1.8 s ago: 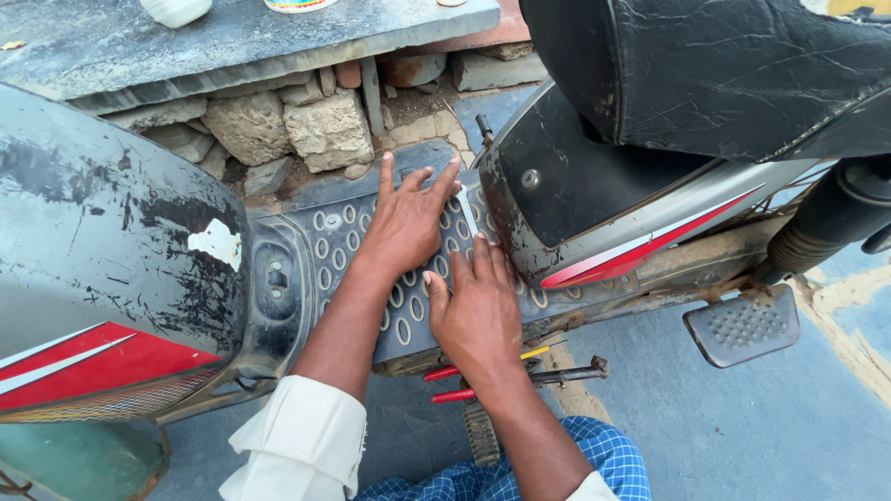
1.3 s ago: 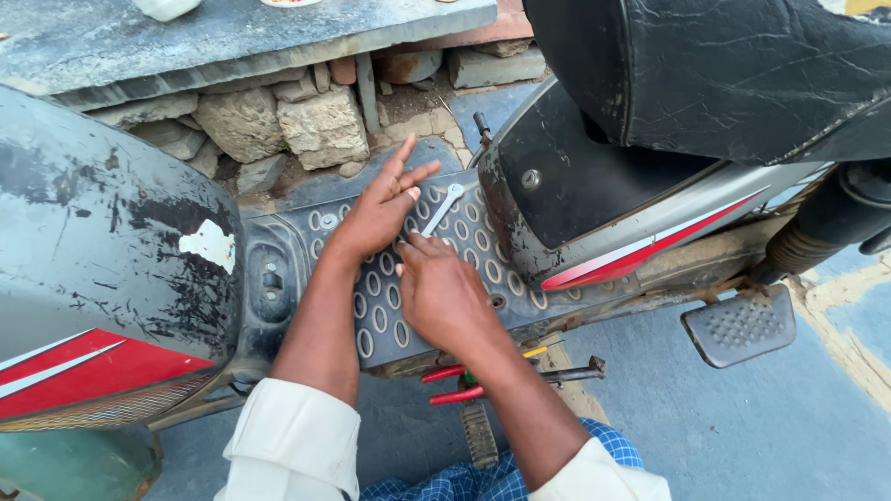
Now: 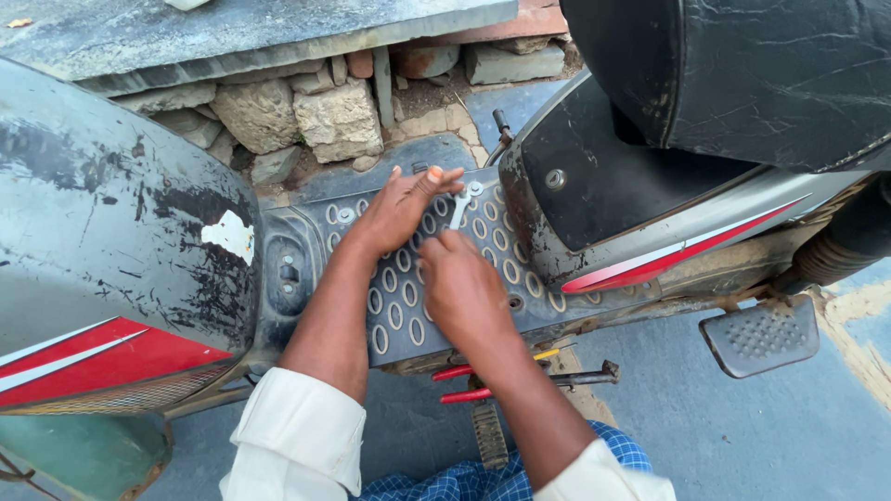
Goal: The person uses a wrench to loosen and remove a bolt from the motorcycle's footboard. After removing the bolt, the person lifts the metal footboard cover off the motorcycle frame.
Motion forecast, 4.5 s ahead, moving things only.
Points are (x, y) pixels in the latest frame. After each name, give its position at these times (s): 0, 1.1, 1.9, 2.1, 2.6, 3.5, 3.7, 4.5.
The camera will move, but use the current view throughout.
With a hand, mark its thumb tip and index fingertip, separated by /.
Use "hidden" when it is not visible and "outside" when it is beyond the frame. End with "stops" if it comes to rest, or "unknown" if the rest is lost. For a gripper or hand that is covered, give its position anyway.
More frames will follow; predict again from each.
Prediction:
silver open-ended wrench: (461, 210) (487, 214) (485, 219) (480, 218) (481, 218) (469, 221) (467, 220) (458, 218)
left hand: (434, 170)/(459, 171) (436, 218)/(475, 197) (440, 220)/(474, 192) (441, 218)/(473, 186) (448, 215)/(481, 182) (442, 208)/(479, 188) stops
right hand: (426, 262)/(426, 258) (472, 266)/(474, 245) (448, 303)/(478, 267) (438, 304)/(468, 265) (453, 288)/(478, 251) (448, 288)/(455, 254) (445, 281)/(449, 249) (455, 281)/(436, 245)

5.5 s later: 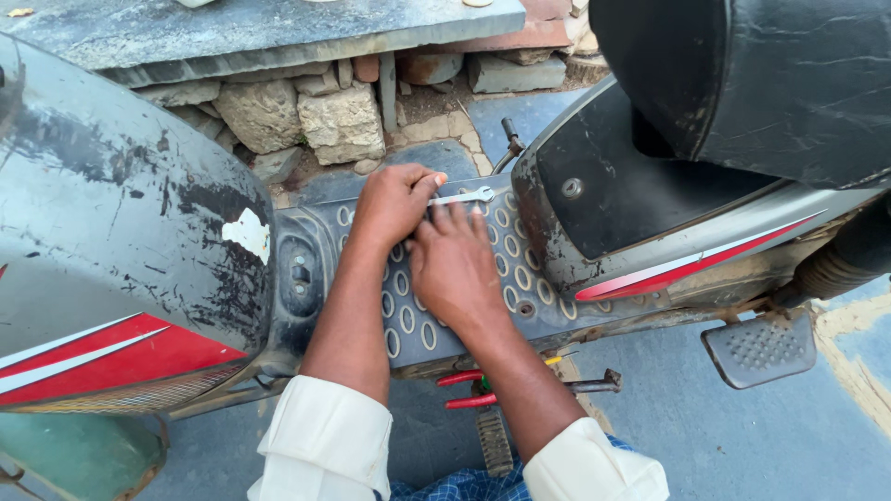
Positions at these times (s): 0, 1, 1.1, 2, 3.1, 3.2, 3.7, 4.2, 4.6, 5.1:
silver open-ended wrench: (455, 199) (450, 181) (471, 180) (495, 217) (500, 221) (499, 223) (505, 226) (494, 226) (485, 224) (480, 224)
left hand: (439, 180)/(434, 178) (454, 183)/(447, 145) (461, 199)/(445, 145) (478, 207)/(479, 195) (458, 219)/(491, 195) (461, 220)/(489, 196) (458, 227)/(489, 198) (455, 215)/(480, 193) (452, 220)/(479, 191) (460, 216)/(490, 195)
right hand: (416, 242)/(422, 217) (440, 232)/(459, 198) (451, 231)/(470, 202) (491, 257)/(493, 251) (497, 269)/(496, 262) (491, 268)/(495, 255) (470, 306)/(508, 271) (449, 308)/(494, 266) (442, 308)/(482, 265) (444, 308)/(466, 261)

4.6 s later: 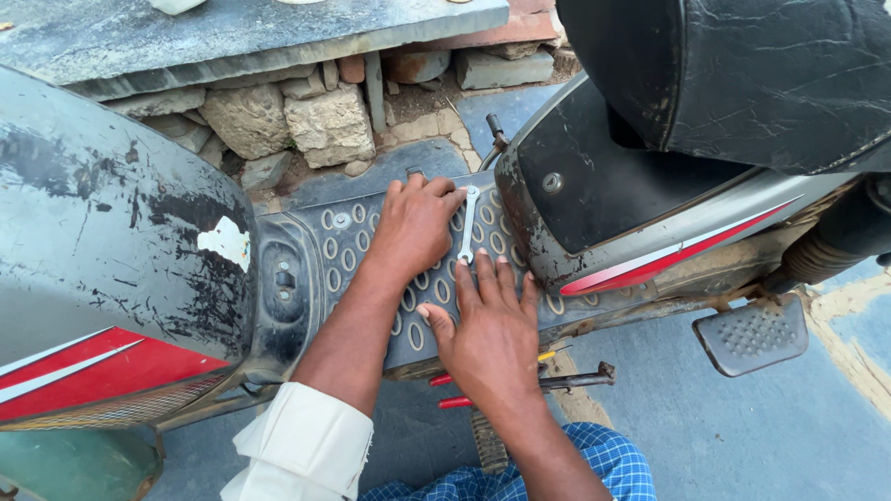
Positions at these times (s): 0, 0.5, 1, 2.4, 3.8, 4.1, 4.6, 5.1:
silver open-ended wrench: (468, 224) (462, 223) (459, 220) (443, 197) (411, 198) (396, 230) (380, 209) (377, 201)
left hand: (436, 221)/(462, 192) (444, 216)/(472, 195) (435, 195)/(460, 153) (413, 200)/(414, 191) (338, 235)/(347, 218) (326, 248)/(330, 193) (336, 246)/(318, 167) (341, 248)/(322, 171)
right hand: (426, 307)/(465, 264) (429, 307)/(449, 261) (433, 295)/(436, 254) (408, 242)/(408, 231) (434, 214)/(422, 198) (415, 233)/(399, 223) (401, 206)/(383, 199) (409, 212)/(376, 189)

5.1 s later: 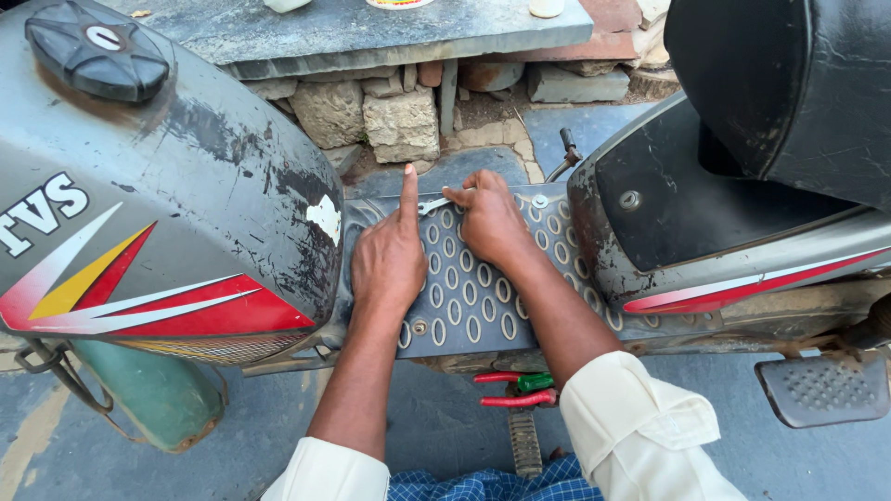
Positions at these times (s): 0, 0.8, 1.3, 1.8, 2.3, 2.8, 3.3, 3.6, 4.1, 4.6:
silver open-ended wrench: (445, 200) (446, 210) (446, 212) (454, 214) (451, 211) (452, 210) (451, 203) (449, 197) (449, 199) (443, 230)
right hand: (474, 215)/(446, 188) (455, 233)/(448, 208) (450, 241)/(445, 213) (486, 216)/(482, 211) (471, 219)/(473, 212) (485, 207)/(472, 203) (491, 205)/(469, 192) (487, 205)/(462, 187) (472, 200)/(464, 189) (451, 244)/(457, 241)

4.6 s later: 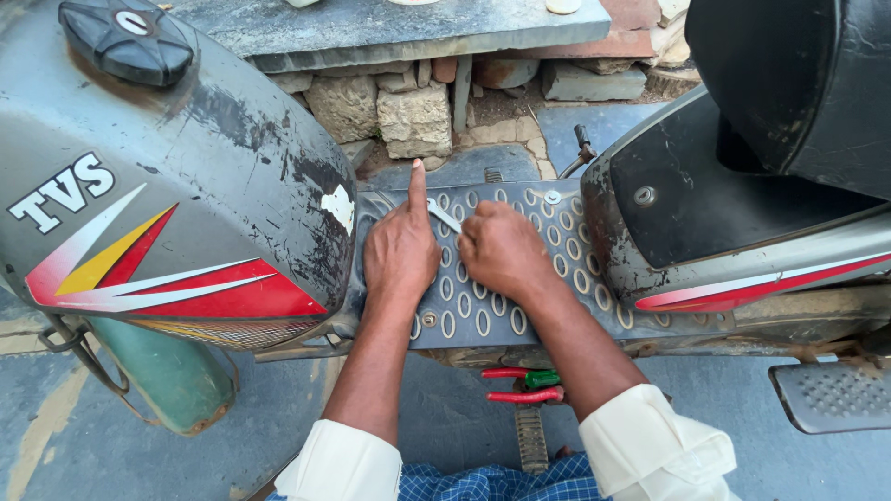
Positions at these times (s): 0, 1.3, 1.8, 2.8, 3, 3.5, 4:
silver open-ended wrench: (454, 224) (463, 212) (463, 197) (464, 193) (461, 193) (462, 209) (449, 228)
left hand: (423, 232)/(408, 160) (420, 231)/(412, 160) (420, 231)/(415, 161) (417, 226)/(419, 179) (417, 228)/(414, 175) stops
right hand: (462, 238)/(468, 235) (499, 223)/(483, 208) (493, 193)/(477, 188) (494, 190)/(491, 172) (482, 198)/(484, 182) (467, 220)/(488, 211) (453, 243)/(467, 237)

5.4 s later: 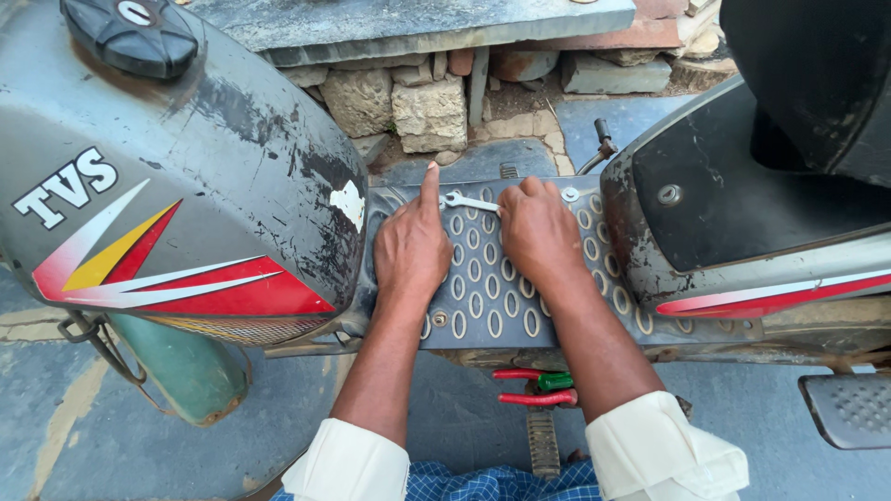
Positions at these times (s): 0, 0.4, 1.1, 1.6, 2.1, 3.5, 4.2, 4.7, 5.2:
silver open-ended wrench: (479, 205) (476, 198) (472, 198) (467, 215) (461, 220) (471, 193) (470, 203) (459, 230) (461, 221)
right hand: (503, 209)/(505, 208) (508, 196)/(499, 197) (494, 199)/(484, 190) (481, 222)/(480, 217) (472, 240)/(475, 227) (507, 199)/(486, 184) (493, 214)/(482, 193) (459, 251)/(455, 219) (477, 234)/(472, 227)

